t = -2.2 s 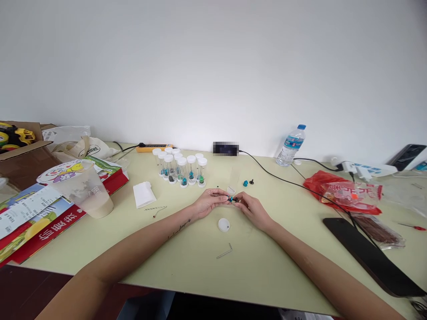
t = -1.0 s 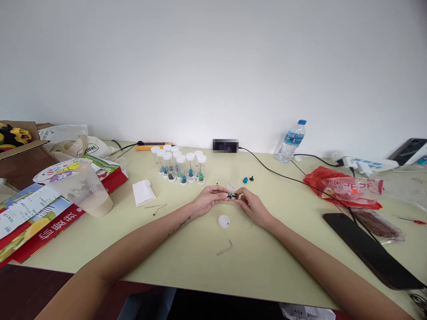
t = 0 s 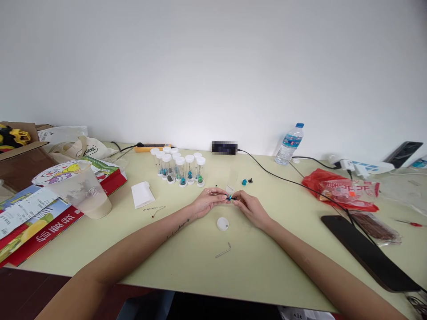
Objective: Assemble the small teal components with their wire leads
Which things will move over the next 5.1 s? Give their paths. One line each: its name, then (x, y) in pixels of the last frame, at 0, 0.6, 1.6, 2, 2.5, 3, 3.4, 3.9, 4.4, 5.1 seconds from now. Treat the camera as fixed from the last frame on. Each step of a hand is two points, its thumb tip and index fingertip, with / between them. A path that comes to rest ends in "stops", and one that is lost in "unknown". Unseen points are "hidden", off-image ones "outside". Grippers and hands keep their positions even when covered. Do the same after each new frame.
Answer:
right hand: (236, 199)/(234, 199) (237, 200)/(234, 196) (239, 197)/(236, 203) (237, 198)/(237, 208) (239, 197)/(234, 201) (238, 198)/(238, 211) (238, 198)/(238, 211) (237, 201)/(234, 210) (238, 201)/(235, 212) (236, 201)/(234, 196)

